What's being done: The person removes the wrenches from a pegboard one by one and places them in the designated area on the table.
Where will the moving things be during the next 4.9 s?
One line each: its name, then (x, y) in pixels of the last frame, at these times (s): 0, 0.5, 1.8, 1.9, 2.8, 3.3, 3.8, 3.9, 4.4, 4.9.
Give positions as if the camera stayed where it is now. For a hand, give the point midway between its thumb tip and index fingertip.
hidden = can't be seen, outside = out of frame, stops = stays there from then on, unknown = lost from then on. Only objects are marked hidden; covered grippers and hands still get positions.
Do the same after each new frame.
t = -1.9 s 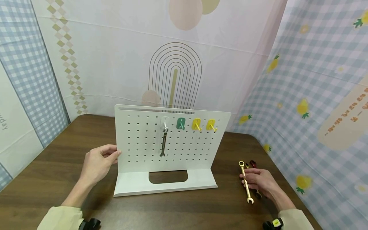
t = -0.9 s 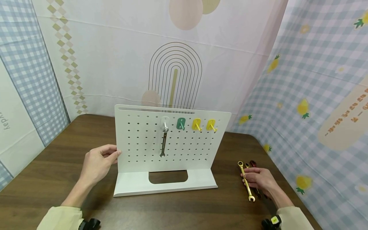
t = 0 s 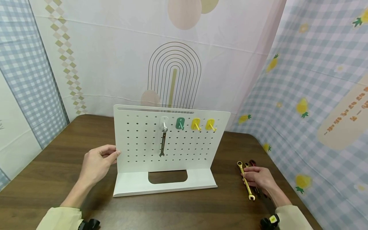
right hand: (245, 173) (245, 173) (246, 173) (246, 173) (245, 167) (235, 163) (228, 159) (226, 159) (219, 158) (214, 155)

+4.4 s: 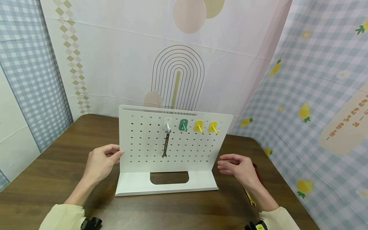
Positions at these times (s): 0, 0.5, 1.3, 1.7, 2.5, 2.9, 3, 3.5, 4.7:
right hand: (221, 160) (216, 157) (207, 156) (203, 156) (197, 153) (194, 152) (194, 152) (193, 152) (189, 151)

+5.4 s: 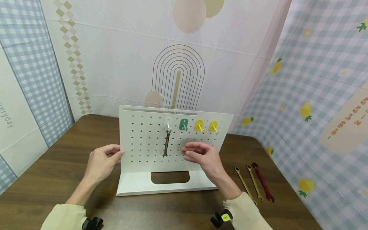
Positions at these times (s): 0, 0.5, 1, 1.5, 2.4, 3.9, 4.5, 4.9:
small silver combination wrench: (167, 142) (167, 142) (167, 142) (167, 142) (167, 142) (166, 148) stops
right hand: (186, 149) (184, 149) (182, 148) (180, 147) (174, 144) (167, 144) stops

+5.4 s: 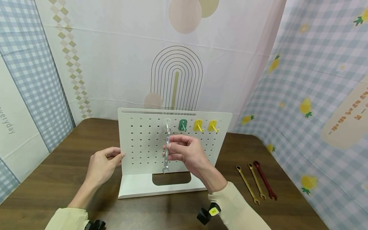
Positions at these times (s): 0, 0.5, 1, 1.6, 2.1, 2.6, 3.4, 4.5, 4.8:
small silver combination wrench: (167, 150) (172, 152) (185, 157) (198, 160) (202, 161) (208, 162) (214, 163) (222, 166) (225, 167)
right hand: (168, 144) (173, 146) (185, 151) (196, 154) (202, 154) (207, 156) (214, 157) (222, 159) (224, 160)

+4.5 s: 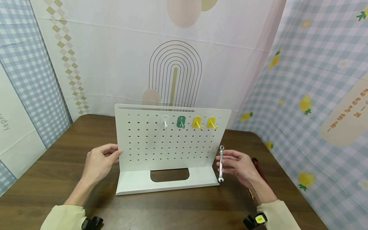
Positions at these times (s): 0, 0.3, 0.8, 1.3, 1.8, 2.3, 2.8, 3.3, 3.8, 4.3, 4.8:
small silver combination wrench: (221, 164) (223, 165) (226, 166) (229, 167) (232, 169) (234, 172) (235, 174) (235, 175) (235, 176) (235, 177) (231, 177)
right hand: (221, 157) (223, 157) (226, 159) (228, 159) (231, 160) (234, 163) (234, 166) (235, 169) stops

